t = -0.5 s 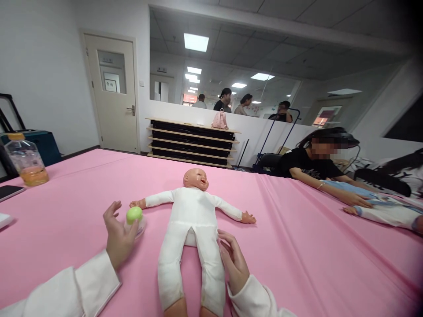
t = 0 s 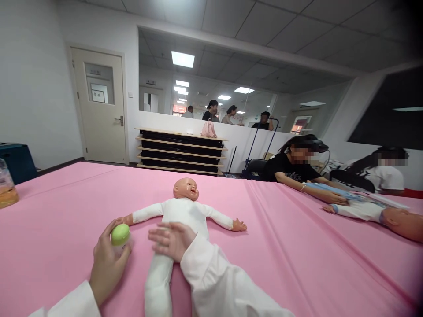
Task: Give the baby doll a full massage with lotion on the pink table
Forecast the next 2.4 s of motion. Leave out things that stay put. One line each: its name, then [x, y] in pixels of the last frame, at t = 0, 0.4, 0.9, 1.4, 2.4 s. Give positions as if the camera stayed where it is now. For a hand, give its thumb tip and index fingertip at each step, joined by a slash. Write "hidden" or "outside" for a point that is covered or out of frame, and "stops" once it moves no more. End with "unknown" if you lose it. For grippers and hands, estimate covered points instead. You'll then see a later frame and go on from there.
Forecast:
lotion bottle with green cap: [121, 241] [126, 238] [130, 235] [144, 248] [155, 260]
right hand: [168, 223]/[159, 226] [168, 230]/[158, 232] [170, 228]/[159, 232] [177, 218]/[159, 227] [174, 224]/[157, 229]

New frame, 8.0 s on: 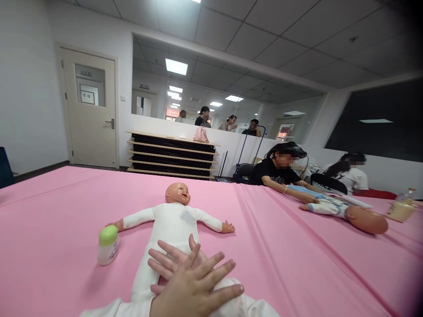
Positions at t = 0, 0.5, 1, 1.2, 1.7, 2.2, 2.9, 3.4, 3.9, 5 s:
left hand: [222, 302]/[241, 287] [184, 202]/[183, 187] [181, 183]/[174, 179] [174, 185]/[169, 182] stops
right hand: [180, 253]/[188, 238] [198, 197]/[198, 194] [179, 184]/[178, 187] [182, 184]/[178, 186] [177, 188]/[176, 182] stops

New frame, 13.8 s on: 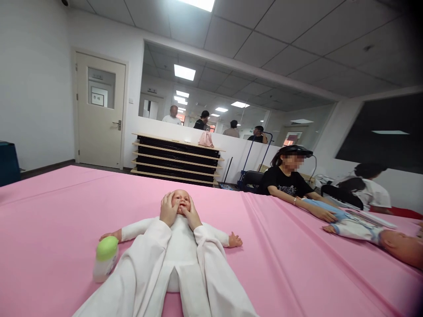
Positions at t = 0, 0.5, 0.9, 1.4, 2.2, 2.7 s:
left hand: [178, 200]/[176, 192] [182, 212]/[177, 196] [178, 208]/[177, 196] [179, 208]/[177, 196] unknown

